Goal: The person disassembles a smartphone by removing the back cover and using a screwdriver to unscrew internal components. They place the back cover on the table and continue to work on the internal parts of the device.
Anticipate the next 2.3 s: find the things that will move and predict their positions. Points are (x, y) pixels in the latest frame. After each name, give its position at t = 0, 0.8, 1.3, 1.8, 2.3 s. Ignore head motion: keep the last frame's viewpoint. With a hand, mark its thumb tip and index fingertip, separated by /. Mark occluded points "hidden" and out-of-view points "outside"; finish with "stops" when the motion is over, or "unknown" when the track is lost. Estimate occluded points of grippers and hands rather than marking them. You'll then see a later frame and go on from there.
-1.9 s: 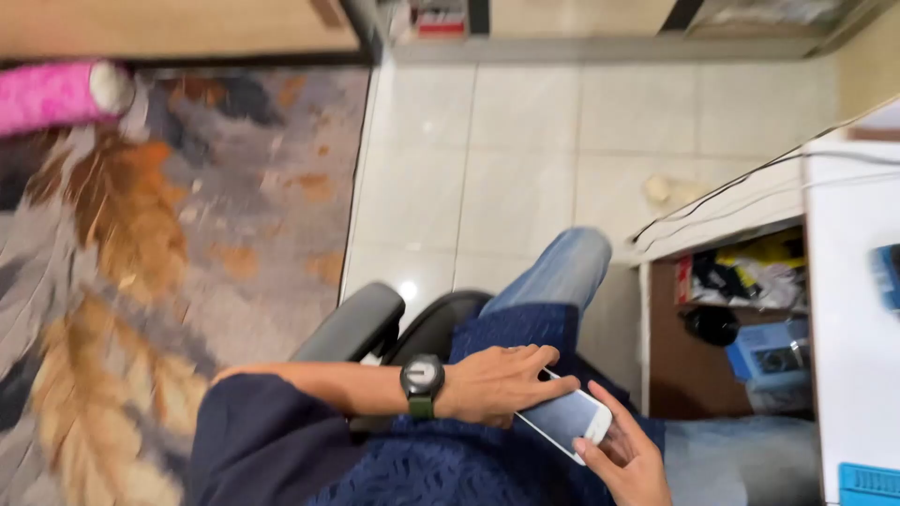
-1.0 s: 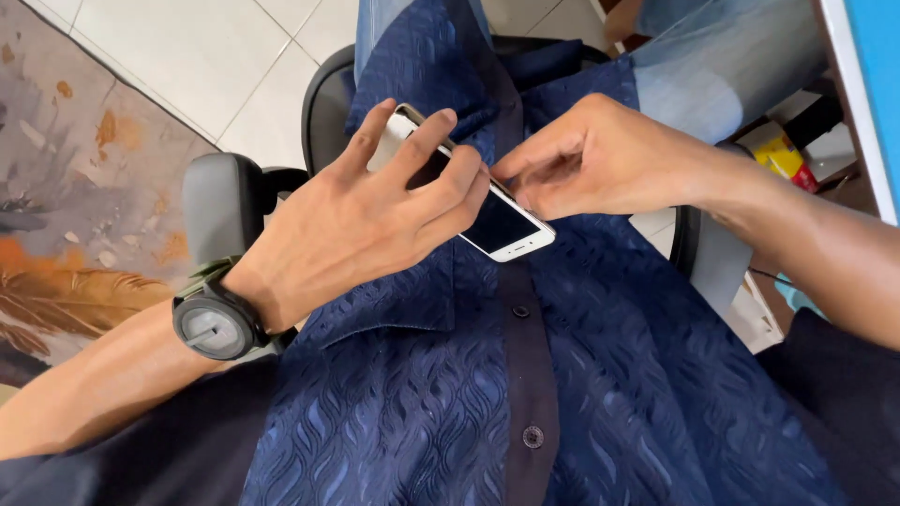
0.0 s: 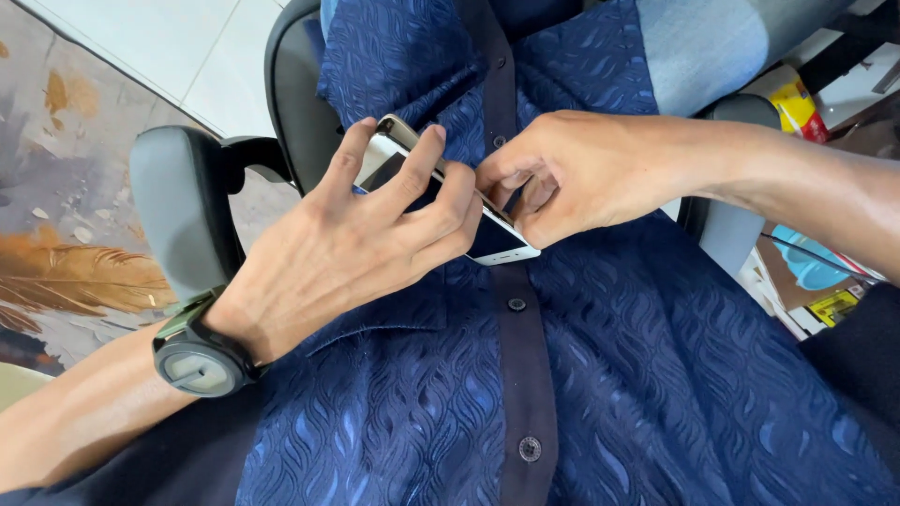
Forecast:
white-front smartphone: (457, 201) (464, 199) (463, 198) (480, 211) (480, 205)
left hand: (440, 200)/(466, 175) (446, 202)/(467, 184) (456, 201)/(477, 181) (467, 196)/(496, 186) (468, 179)/(477, 183)
right hand: (523, 233)/(480, 246) (529, 235)/(477, 248) (551, 230)/(548, 224) (548, 233)/(545, 223) (537, 218)/(523, 218)

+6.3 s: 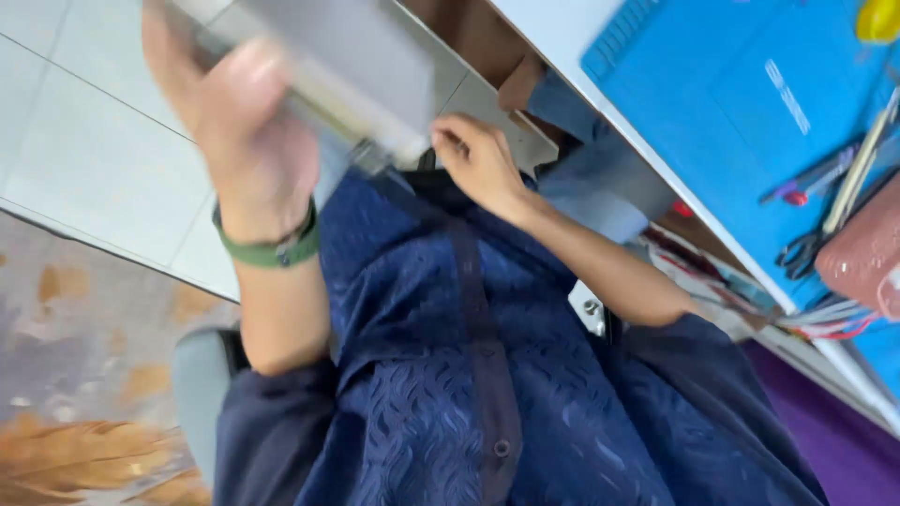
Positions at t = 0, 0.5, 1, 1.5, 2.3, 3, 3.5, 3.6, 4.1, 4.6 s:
white-front smartphone: hidden (198, 188) (202, 179) (208, 169) (217, 163) (223, 166) (220, 159) (218, 155) (141, 183) (200, 177)
gold phone back cover: hidden (198, 187) (202, 179) (208, 168) (217, 163) (223, 165) (220, 158) (218, 153) (141, 181) (200, 175)
right hand: (446, 136)/(438, 130) (497, 30)/(507, 33) (487, 20)/(492, 24) (482, 23)/(488, 23) (484, 22)/(492, 21) (491, 47)/(487, 15) (506, 19)/(534, 7) (496, 20)/(507, 15) outside (440, 9)/(452, 5)

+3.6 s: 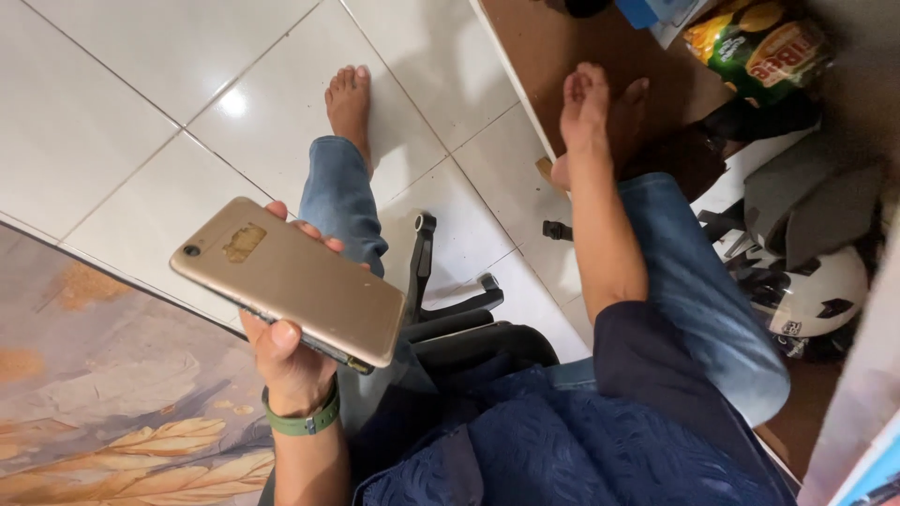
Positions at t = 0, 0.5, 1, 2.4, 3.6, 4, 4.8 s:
white-front smartphone: (288, 284) (257, 501) (275, 349) outside outside outside outside
gold phone back cover: (288, 281) (257, 497) (275, 345) outside outside outside outside
left hand: (291, 331)/(275, 215) outside/(224, 353) (276, 408)/(250, 270) outside unknown
right hand: (585, 69)/(593, 64) (621, 52)/(631, 43) (527, 26)/(539, 24) outside unknown

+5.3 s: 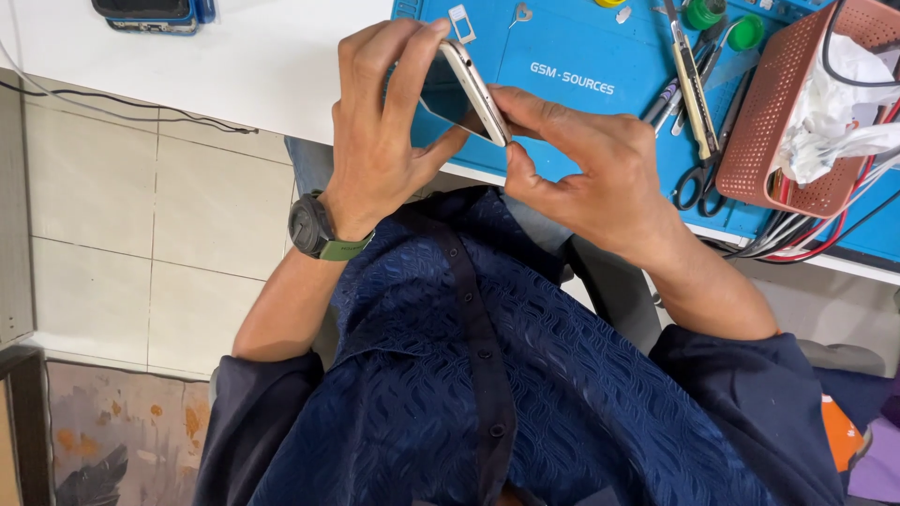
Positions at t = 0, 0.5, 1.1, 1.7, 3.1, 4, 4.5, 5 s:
white-front smartphone: (461, 91) (458, 99) (446, 100) (455, 98) (441, 86) (441, 92) (447, 95) (444, 101)
gold phone back cover: (478, 90) (475, 99) (456, 86) (470, 94) (455, 81) (464, 89) (463, 88) (456, 95)
cream utility knife: (692, 90) (692, 90) (692, 90) (692, 90) (692, 90) (692, 90) (693, 66) (693, 45)
left hand: (461, 99)/(441, 33) (471, 89)/(436, 44) (444, 93)/(465, 83) (462, 108)/(482, 103) (465, 120)/(475, 115) (465, 124)/(481, 118) (462, 119)/(482, 115) (474, 114)/(475, 116)
right hand: (517, 139)/(497, 92) (518, 142)/(494, 103) (510, 122)/(487, 82) (498, 122)/(472, 118) (502, 135)/(469, 126) (514, 136)/(500, 131) (520, 150)/(489, 97) (689, 41)/(703, 16)

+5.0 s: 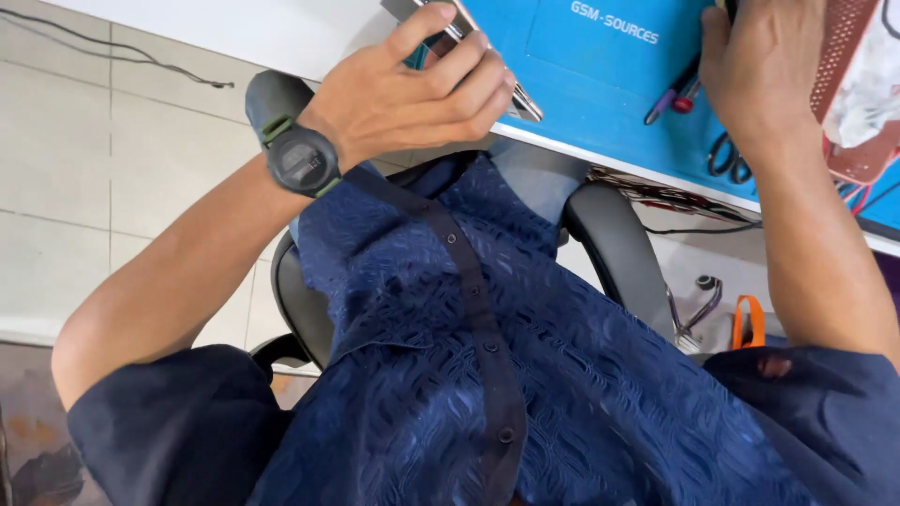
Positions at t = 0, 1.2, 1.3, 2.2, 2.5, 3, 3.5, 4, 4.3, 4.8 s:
white-front smartphone: (471, 56) (449, 54) (450, 55) (451, 48) (456, 43) (456, 43) (465, 46) (464, 41) (418, 53) (236, 88)
gold phone back cover: (485, 49) (454, 39) (454, 40) (458, 23) outside outside outside outside (419, 3) (239, 72)
cream utility knife: (728, 11) (611, 151) (609, 152) (623, 190) (609, 87) (613, 61) (618, 56) (607, 46) (623, 66) (500, 151)
left hand: (501, 74)/(508, 74) (492, 87)/(498, 93) (489, 88)/(498, 95) (493, 85)/(509, 88) (527, 80)/(529, 78) (523, 68)/(524, 72) (527, 64)/(532, 68) (529, 61)/(533, 61) (505, 105)/(496, 81) (328, 116)/(317, 107)
right hand: (721, 8)/outside (546, 133)/(539, 114) (548, 133)/(540, 113) (570, 123)/(541, 97) (588, 66)/(591, 41) (598, 58)/(605, 16) (605, 59)/(609, 15) (608, 54)/(609, 24) (591, 63)/(585, 58) (412, 126)/(397, 105)

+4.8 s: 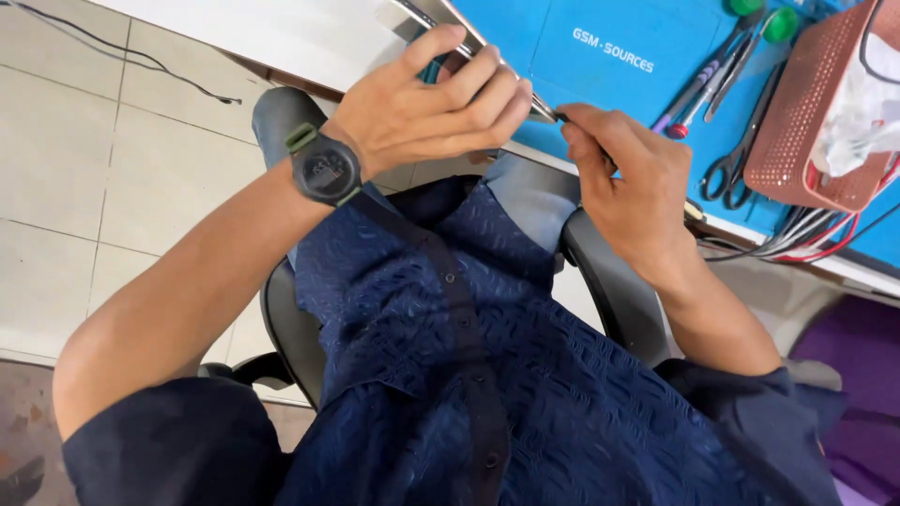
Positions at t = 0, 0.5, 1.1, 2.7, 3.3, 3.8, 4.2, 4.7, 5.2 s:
white-front smartphone: (471, 53) (591, 123) (375, 325) (364, 296) (449, 194) (479, 150) (508, 83) (505, 69) (484, 90)
gold phone back cover: (481, 45) hidden hidden hidden (457, 192) (486, 146) (539, 95) (561, 72) (594, 103)
cream utility knife: (626, 166) hidden hidden hidden (692, 205) (692, 205) (692, 205) (692, 205) hidden
left hand: (512, 100)/(526, 88) (624, 187)/(646, 157) (406, 324)/(403, 315) (391, 325)/(349, 269) (469, 220)/(440, 150) (497, 166)/(463, 97) (555, 52)/(526, 40) (509, 12)/(526, 31) (436, 63)/(499, 45)
right hand: (572, 128)/(562, 113) (635, 127)/(628, 116) (464, 271)/(461, 271) (596, 75)/(587, 49) (462, 276)/(462, 190) (492, 222)/(491, 140) (544, 115)/(511, 58) (602, 84)/(555, 42) (642, 105)/(615, 97)

